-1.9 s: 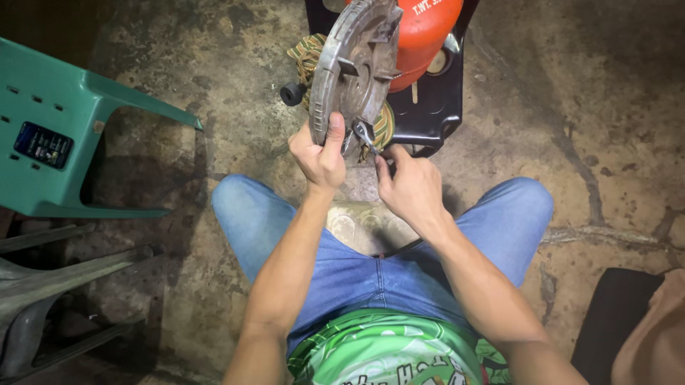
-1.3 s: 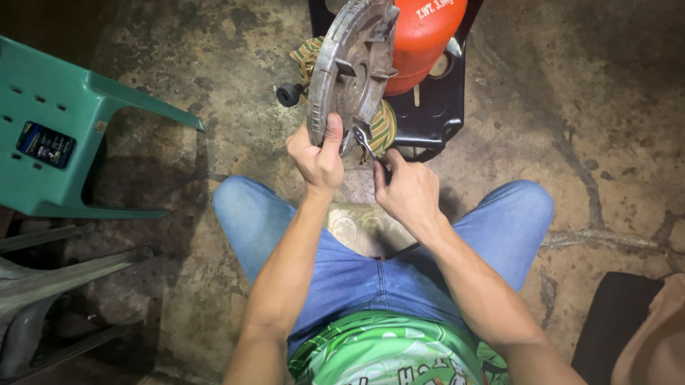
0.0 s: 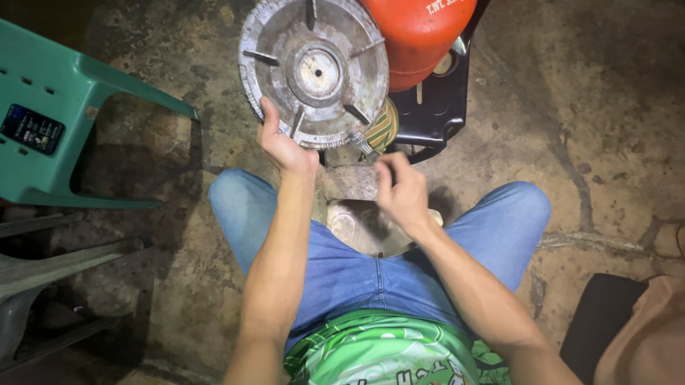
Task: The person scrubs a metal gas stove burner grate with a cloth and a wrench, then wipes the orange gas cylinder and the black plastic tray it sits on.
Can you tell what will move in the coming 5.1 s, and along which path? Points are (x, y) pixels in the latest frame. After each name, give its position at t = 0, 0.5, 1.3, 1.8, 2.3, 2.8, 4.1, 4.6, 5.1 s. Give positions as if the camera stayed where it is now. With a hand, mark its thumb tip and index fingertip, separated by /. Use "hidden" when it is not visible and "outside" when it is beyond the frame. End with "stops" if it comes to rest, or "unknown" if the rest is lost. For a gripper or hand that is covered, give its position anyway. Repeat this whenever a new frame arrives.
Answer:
round metal gas burner: (315, 71) (314, 65) (305, 57) (311, 58) (306, 61) (279, 81) (301, 51) (320, 43) (345, 56)
small chrome wrench: (367, 149) (358, 154) (362, 145) (384, 151) (420, 113) (417, 117) (446, 118) stops
green and yellow striped cloth: (382, 128) (382, 128) (382, 128) (382, 128) (382, 128) (382, 128) (360, 154) (375, 133) (388, 142)
left hand: (261, 100)/(274, 80) (258, 99)/(274, 76) (255, 94)/(270, 74) (257, 94)/(272, 75) (254, 96)/(269, 78) (230, 118)/(242, 94) (240, 91)/(256, 61) (260, 80)/(277, 52) (291, 99)/(304, 72)
right hand: (379, 165)/(381, 160) (370, 168)/(372, 163) (372, 160)/(374, 168) (396, 155)/(381, 171) (425, 124)/(427, 128) (424, 127)/(426, 111) (382, 115)/(371, 107) (395, 89)/(398, 86) (407, 88)/(402, 86)

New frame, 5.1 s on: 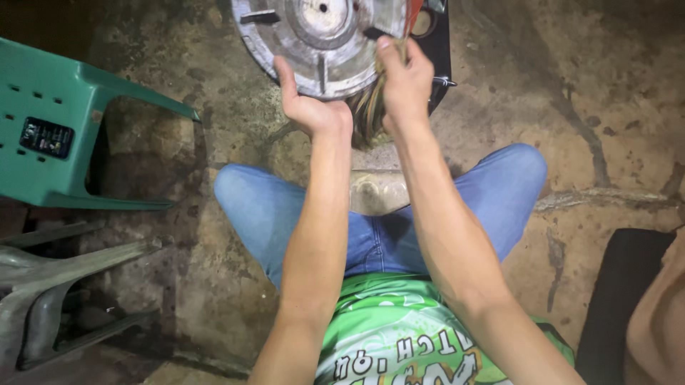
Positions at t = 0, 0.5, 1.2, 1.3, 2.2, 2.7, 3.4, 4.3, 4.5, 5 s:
round metal gas burner: (321, 19) (356, 90) (362, 113) (363, 117) (359, 123) (358, 127) (354, 127) (352, 134) stops
green and yellow striped cloth: (371, 98) (400, 61) (394, 68) (393, 70) (389, 78) (378, 75) (378, 87) (372, 82) (373, 75) (374, 90)
left hand: (276, 65)/(287, 43) (273, 76)/(271, 60) (374, 64)/(348, 63) (370, 74)/(348, 70) (360, 75)/(339, 87) (366, 72)/(346, 85) (354, 73)/(334, 87) (354, 78)/(334, 89) stops
right hand: (383, 42)/(379, 44) (389, 76)/(385, 52) (387, 68)/(382, 54) (388, 69)/(382, 64) (377, 87)/(380, 54) (385, 77)/(380, 62) (381, 72)/(372, 55) (371, 87)/(366, 68) (371, 78)/(367, 63) (371, 96)/(366, 70)

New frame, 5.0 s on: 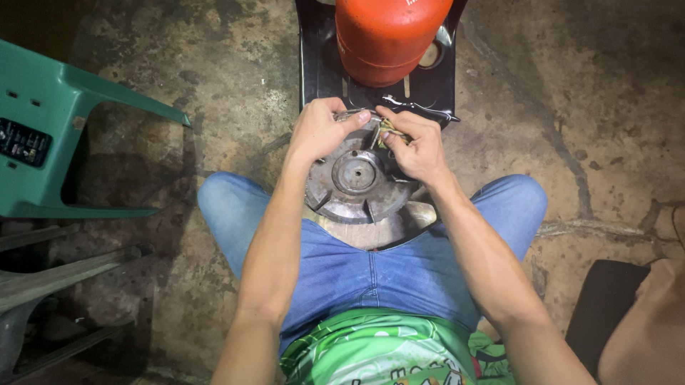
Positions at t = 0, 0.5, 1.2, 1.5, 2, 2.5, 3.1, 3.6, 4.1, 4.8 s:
green and yellow striped cloth: (387, 129) (389, 120) (382, 121) (381, 126) (385, 125) (392, 123) (382, 123) (388, 134) (390, 135) (421, 122)
left hand: (368, 116)/(345, 123) (369, 118)/(346, 123) (363, 117)/(344, 125) (361, 118)/(341, 123) (362, 116)/(343, 126) (365, 120)/(345, 126) (362, 114)/(342, 123) (362, 119)/(341, 126) (365, 125)/(345, 127) (353, 114)/(339, 129)
right hand: (383, 135)/(380, 108) (389, 120)/(386, 107) (381, 125)/(379, 107) (379, 139)/(376, 103) (381, 128)/(376, 106) (392, 114)/(382, 104) (380, 127)/(374, 105) (378, 146)/(372, 108) (383, 147)/(376, 117) (449, 90)/(419, 87)

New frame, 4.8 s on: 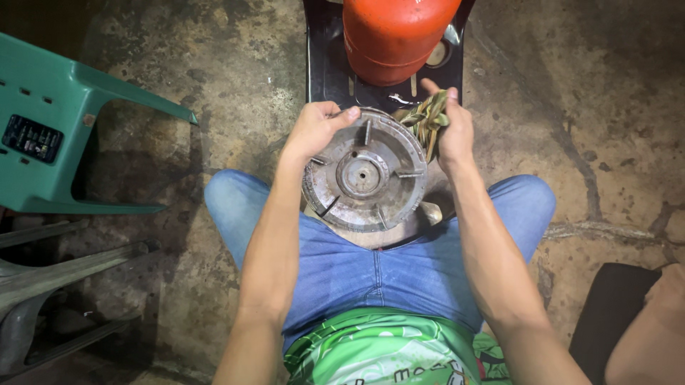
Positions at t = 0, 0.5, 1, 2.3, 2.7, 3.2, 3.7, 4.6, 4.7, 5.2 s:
round metal gas burner: (364, 171) (351, 167) (356, 157) (365, 156) (364, 158) (368, 158) (365, 156) (369, 161) stops
green and yellow striped cloth: (425, 120) (438, 127) (409, 120) (407, 94) (401, 98) (408, 103) (398, 110) (403, 105) (405, 104) (411, 110)
left hand: (356, 112)/(342, 127) (344, 111)/(330, 125) (351, 120)/(331, 123) (371, 108)/(353, 130) (365, 108)/(351, 132) (371, 109)/(351, 132) (365, 108)/(346, 133) (369, 114)/(351, 134) (369, 114)/(352, 135) (360, 116)/(357, 138)
right hand: (453, 88)/(423, 85) (479, 85)/(460, 110) (423, 105)/(404, 110) (382, 112)/(392, 113) (375, 119)/(384, 111) (382, 125)/(393, 127) (381, 128)/(389, 116) (378, 118)/(388, 121) (379, 116)/(388, 121) (382, 128)/(390, 132)

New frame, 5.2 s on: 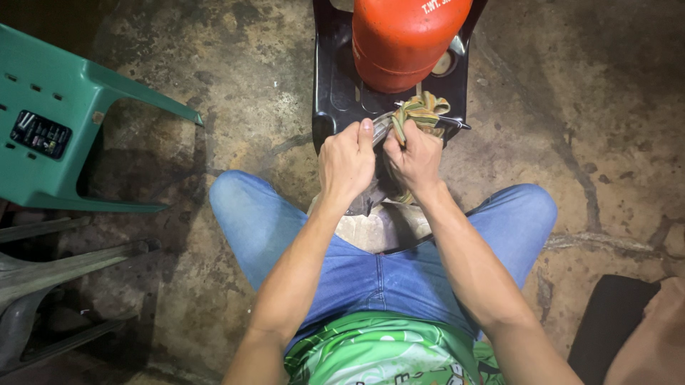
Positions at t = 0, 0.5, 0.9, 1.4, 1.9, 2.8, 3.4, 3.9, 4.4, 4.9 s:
green and yellow striped cloth: (418, 114) (422, 110) (424, 111) (417, 112) (418, 131) (404, 125) (406, 126) (410, 129) stops
right hand: (389, 131)/(397, 136) (393, 132)/(400, 133) (392, 121)/(401, 134) (390, 126)/(398, 130) (439, 109)/(424, 107) (379, 140)/(381, 131) (387, 147)/(389, 143) (386, 143)/(393, 142) (387, 142)/(388, 140) (389, 142)/(394, 137)

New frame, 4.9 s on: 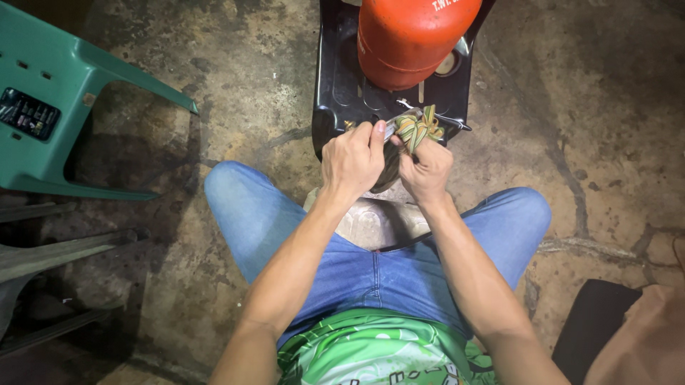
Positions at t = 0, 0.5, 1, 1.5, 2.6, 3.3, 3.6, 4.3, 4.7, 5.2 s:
round metal gas burner: (387, 150) (375, 138) (364, 152) (362, 158) (366, 167) (363, 169) (360, 169) (354, 142) (354, 157) (357, 154)
green and yellow striped cloth: (417, 127) (430, 142) (436, 110) (407, 142) (399, 150) (400, 153) (398, 155) (454, 113) (399, 113) (409, 106)
left hand: (382, 123)/(370, 144) (357, 114)/(352, 136) (334, 99)/(327, 127) (341, 97)/(329, 127) (347, 106)/(338, 130) (346, 108)/(336, 133) (344, 109)/(334, 134) (303, 92)/(316, 107) (322, 92)/(330, 112) (325, 87)/(330, 109)
right hand: (396, 139)/(400, 134) (433, 155)/(435, 126) (422, 113)/(428, 91) (398, 121)/(384, 102) (388, 120)/(391, 121) (393, 132)/(387, 125) (392, 124)/(391, 127) (494, 96)/(470, 81) (389, 121)/(387, 118) (411, 110)/(401, 108)

